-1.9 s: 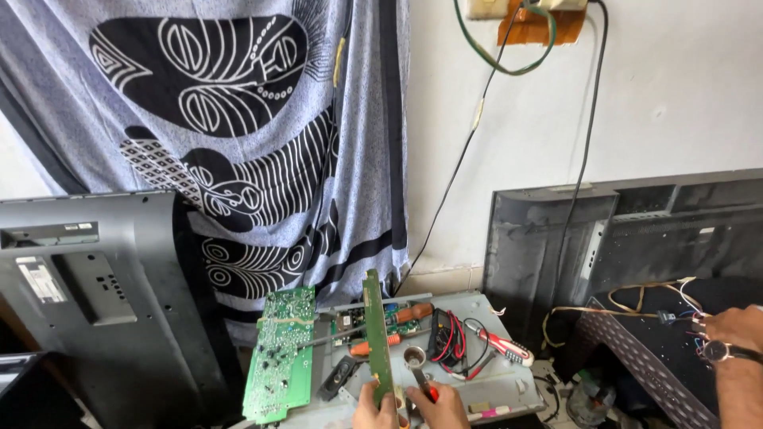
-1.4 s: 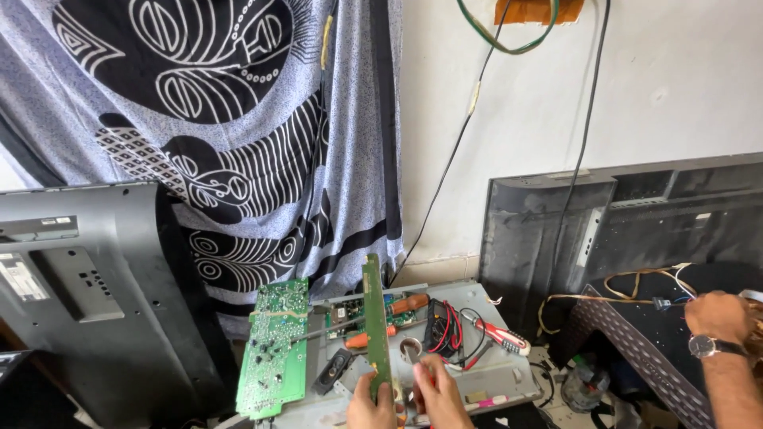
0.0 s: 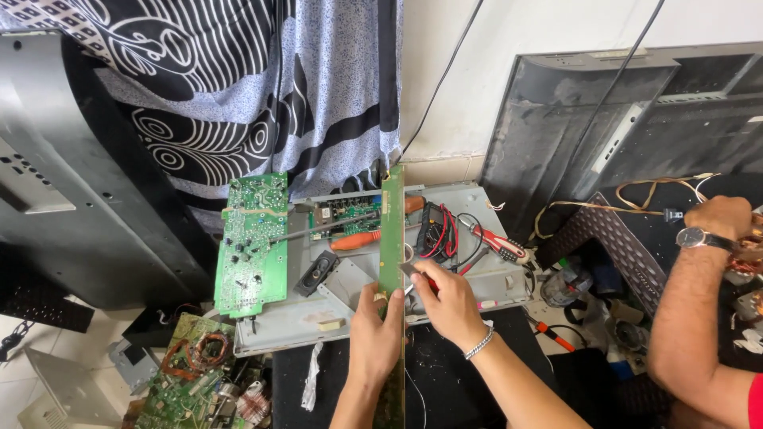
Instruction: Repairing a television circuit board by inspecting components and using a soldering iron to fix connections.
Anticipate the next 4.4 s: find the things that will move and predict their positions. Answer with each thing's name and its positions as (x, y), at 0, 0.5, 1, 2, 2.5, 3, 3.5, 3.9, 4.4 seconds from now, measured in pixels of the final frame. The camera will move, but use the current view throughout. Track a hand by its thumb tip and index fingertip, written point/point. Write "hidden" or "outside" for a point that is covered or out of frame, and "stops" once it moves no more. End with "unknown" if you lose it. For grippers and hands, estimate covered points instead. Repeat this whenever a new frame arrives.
left hand: (399, 301)/(390, 289) (399, 301)/(400, 294) (396, 301)/(396, 295) (399, 299)/(399, 294) (406, 293)/(400, 293) (401, 303)/(396, 286) (395, 297)/(396, 283) (389, 287)/(393, 292) (387, 288)/(393, 293)
right hand: (418, 277)/(416, 268) (417, 273)/(416, 270) (409, 273)/(411, 274) (432, 272)/(428, 269) (415, 294)/(415, 288) (423, 273)/(414, 280) (407, 281)/(415, 289) (399, 283)/(412, 288) (397, 283)/(411, 291)

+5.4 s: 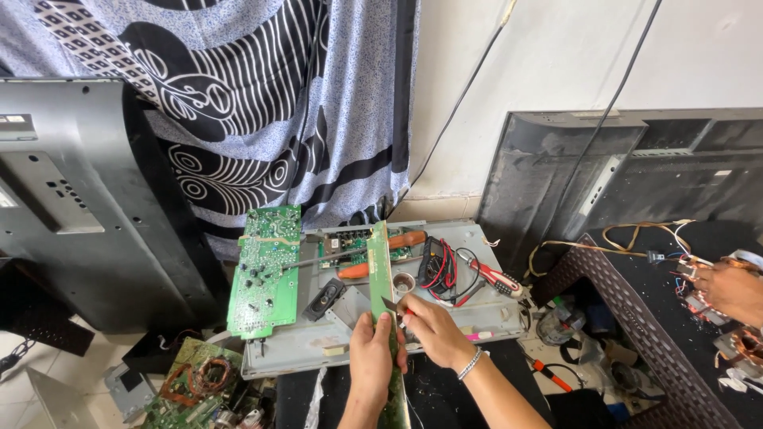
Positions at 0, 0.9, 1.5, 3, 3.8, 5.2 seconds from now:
long narrow green circuit board: (381, 307) (384, 308) (400, 309) (382, 311) (396, 314) (379, 312)
red utility knife: (420, 321) (420, 317) (427, 314) (419, 319) (430, 309) (418, 326)
left hand: (384, 315)/(392, 321) (387, 312)/(397, 323) (405, 320)/(409, 334) (386, 320)/(390, 331) (397, 323)/(402, 332) (388, 321)/(395, 332)
right hand: (407, 314)/(407, 320) (405, 317)/(414, 321) (413, 301)/(421, 311) (406, 320)/(411, 325) (413, 306)/(418, 314) (407, 319)/(415, 323)

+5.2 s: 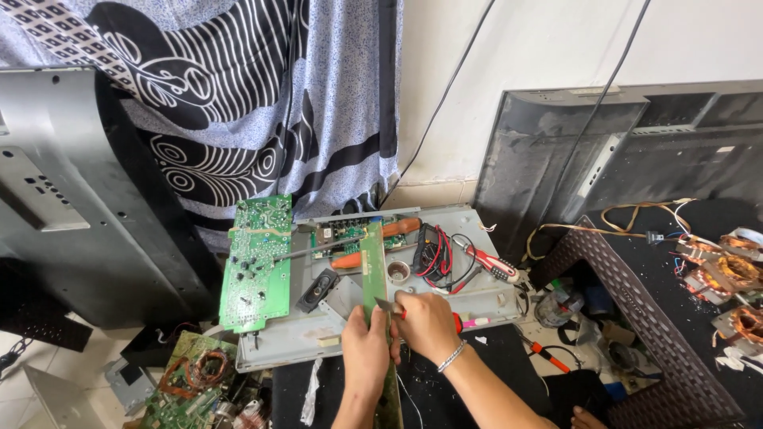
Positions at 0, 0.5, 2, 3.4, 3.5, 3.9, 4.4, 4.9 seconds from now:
long narrow green circuit board: (374, 302) (384, 305) (385, 307) (381, 307) (383, 307) (392, 308) (385, 313) (384, 315)
red utility knife: (415, 315) (424, 305) (421, 304) (416, 311) (416, 310) (425, 300) (421, 309) (419, 308)
left hand: (384, 311)/(391, 321) (388, 313)/(394, 324) (389, 315)/(395, 324) (372, 301)/(392, 324) (373, 299)/(389, 328) (381, 307)/(392, 335) (377, 317)/(390, 334) (384, 311)/(387, 333)
right hand: (404, 308)/(411, 312) (404, 302)/(416, 309) (404, 303)/(414, 311) (390, 308)/(405, 319) (391, 304)/(404, 314) (406, 292)/(411, 300) (401, 309)/(410, 315) (402, 304)/(405, 312)

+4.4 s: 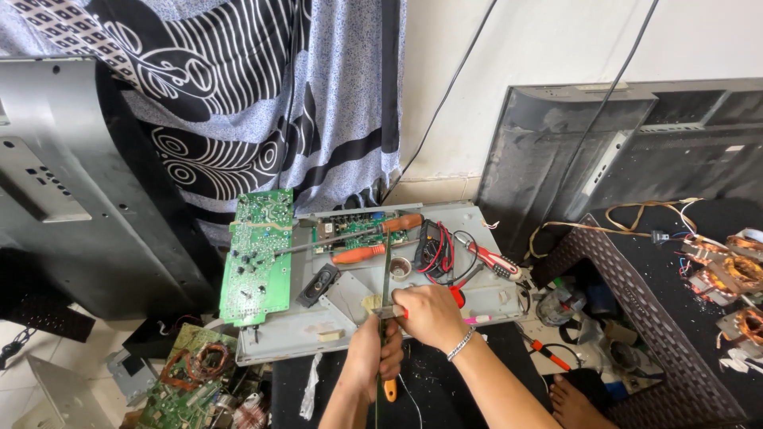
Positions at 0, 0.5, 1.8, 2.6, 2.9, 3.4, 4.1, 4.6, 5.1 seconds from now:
red utility knife: (420, 305) (418, 304) (418, 300) (446, 282) (418, 308) (416, 310) (432, 290) (429, 302) (427, 299)
left hand: (376, 313)/(388, 331) (383, 307)/(385, 329) (377, 306)/(388, 332) (381, 312)/(396, 342) (372, 306)/(387, 328) (371, 308)/(389, 327) (368, 306)/(389, 325) (378, 310)/(385, 307) (381, 312)/(386, 311)
right hand: (400, 305)/(409, 312) (401, 300)/(404, 308) (400, 297)/(409, 304) (424, 275)/(432, 283) (396, 308)/(406, 314) (399, 303)/(405, 312) (409, 285)/(426, 288) (407, 294)/(408, 292) (401, 292)/(402, 290)

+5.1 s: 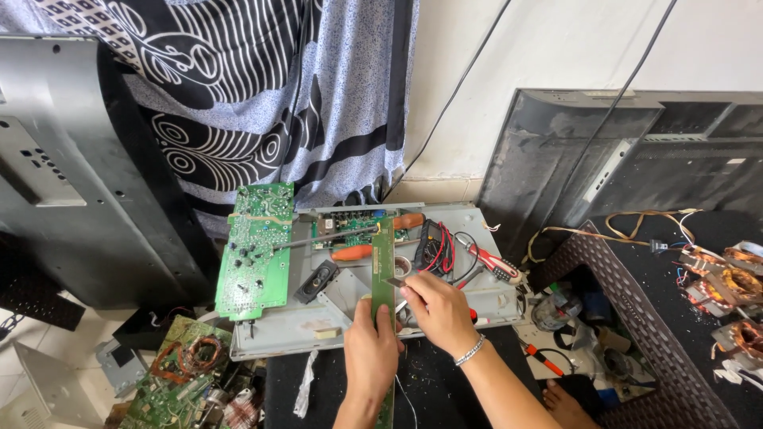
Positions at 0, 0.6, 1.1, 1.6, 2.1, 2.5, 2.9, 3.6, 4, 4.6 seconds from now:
long narrow green circuit board: (383, 298) (378, 303) (376, 307) (374, 301) (372, 295) (378, 300) (388, 297) (396, 299) (393, 313) (394, 314)
left hand: (383, 311)/(388, 310) (382, 316)/(377, 304) (382, 323)/(381, 311) (388, 313)/(385, 324) (377, 303)/(385, 323) (379, 313)/(390, 322) (382, 304)/(397, 320) (399, 311)/(406, 310) (403, 308)/(404, 308) (403, 312)/(404, 302)
right hand: (405, 291)/(406, 289) (421, 292)/(423, 284) (413, 290)/(414, 285) (413, 294)/(415, 288) (405, 298)/(408, 294) (416, 291)/(413, 281) (416, 290)/(415, 280) (430, 286)/(421, 281) (445, 283)/(427, 284) (431, 288)/(418, 284)

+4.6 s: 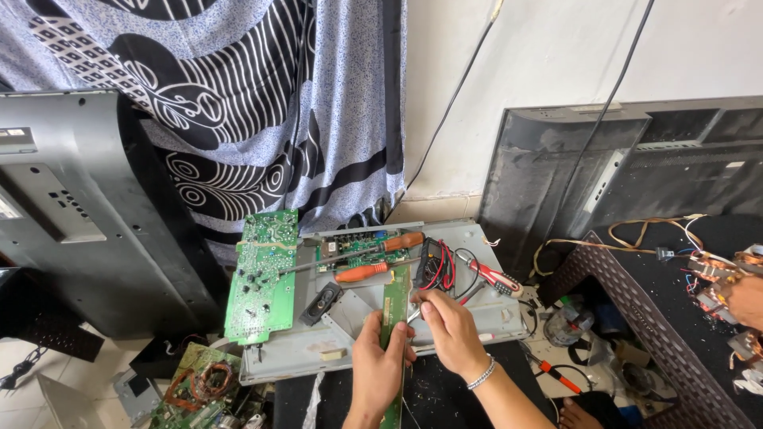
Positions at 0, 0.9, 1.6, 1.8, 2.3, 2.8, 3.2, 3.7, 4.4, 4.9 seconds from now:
long narrow green circuit board: (393, 330) (386, 329) (385, 333) (389, 332) (398, 335) (401, 336) (401, 336) (407, 336) (402, 336) (390, 333)
red utility knife: (438, 316) (454, 317) (450, 322) (447, 321) (443, 325) (441, 332) (437, 335) (442, 328) (440, 318) (440, 319)
left hand: (402, 328)/(403, 318) (396, 325)/(397, 326) (393, 329)/(395, 334) (398, 330)/(399, 334) (407, 333)/(406, 330) (410, 334)/(405, 332) (410, 336)/(407, 335) (415, 341)/(407, 338) (409, 337)/(404, 338) (399, 330)/(395, 329)
right hand: (427, 303)/(415, 300) (420, 310)/(416, 291) (429, 304)/(426, 294) (428, 304)/(427, 307) (432, 296)/(429, 306) (429, 294)/(426, 305) (428, 295)/(425, 307) (428, 289)/(431, 311) (420, 287)/(431, 306) (415, 302)/(424, 314)

